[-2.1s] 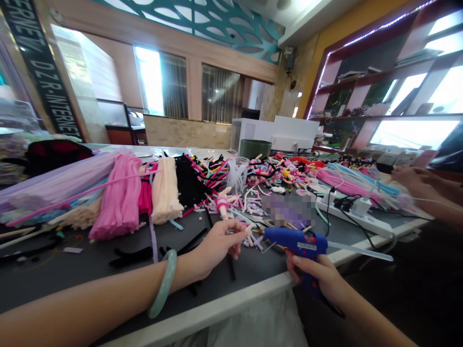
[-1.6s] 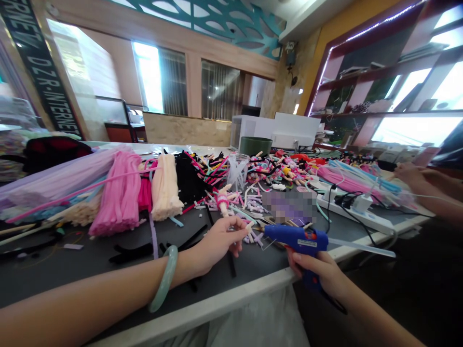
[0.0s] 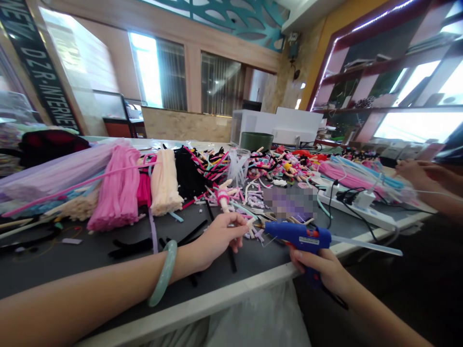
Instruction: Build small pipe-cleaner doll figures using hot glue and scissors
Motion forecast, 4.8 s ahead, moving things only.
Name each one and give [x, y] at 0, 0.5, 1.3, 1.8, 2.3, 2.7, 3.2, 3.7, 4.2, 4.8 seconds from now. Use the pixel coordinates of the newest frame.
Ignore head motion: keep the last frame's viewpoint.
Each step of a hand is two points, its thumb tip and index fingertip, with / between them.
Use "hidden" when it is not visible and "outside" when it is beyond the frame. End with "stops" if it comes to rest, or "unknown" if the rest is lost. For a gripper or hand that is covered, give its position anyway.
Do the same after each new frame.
blue hot glue gun: [304, 240] [303, 240] [300, 242] [325, 195] [314, 183] [311, 185] stops
left hand: [251, 227]/[246, 231] [250, 226]/[244, 230] [248, 221]/[244, 227] [247, 218]/[243, 224] [251, 223]/[245, 228] [251, 225]/[246, 231] [249, 227]/[245, 231] [245, 229]/[243, 232] [246, 228]/[246, 232] [250, 228]/[247, 233]
right hand: [293, 250]/[290, 253] [292, 251]/[290, 254] [289, 253]/[285, 253] [311, 200]/[308, 206] [305, 184]/[309, 194] [302, 186]/[308, 196] [302, 192]/[310, 201] [283, 219]/[289, 217] [251, 238]/[251, 222] [258, 236]/[252, 229]

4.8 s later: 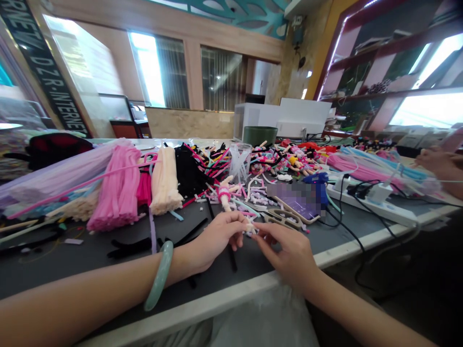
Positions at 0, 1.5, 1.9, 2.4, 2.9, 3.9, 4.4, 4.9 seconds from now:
right hand: [258, 235]/[252, 227] [260, 236]/[256, 227] [259, 237]/[256, 231] [261, 239]/[254, 238] stops

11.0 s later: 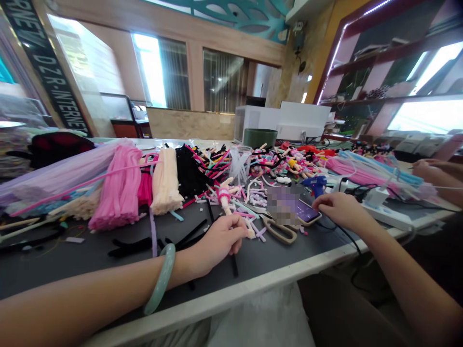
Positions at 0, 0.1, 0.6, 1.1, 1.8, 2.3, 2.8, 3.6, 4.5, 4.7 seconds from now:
right hand: [322, 206]/[315, 211] [322, 207]/[315, 211] [317, 203]/[316, 204] [314, 197]/[327, 214] [299, 198]/[292, 199] [294, 202]/[286, 200] [282, 189]/[276, 189] [278, 183]/[274, 188] [303, 179]/[313, 185] [303, 179]/[320, 186]

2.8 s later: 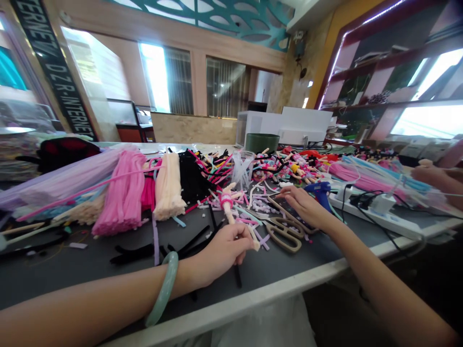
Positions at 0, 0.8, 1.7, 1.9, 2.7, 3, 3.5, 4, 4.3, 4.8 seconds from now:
right hand: [286, 196]/[280, 196] [282, 190]/[278, 195] [308, 186]/[318, 192] [308, 187]/[325, 194] [311, 189]/[331, 196] [309, 190]/[330, 198] [308, 199]/[319, 199] [308, 200]/[314, 200] [307, 202]/[311, 204] [266, 232]/[265, 236]

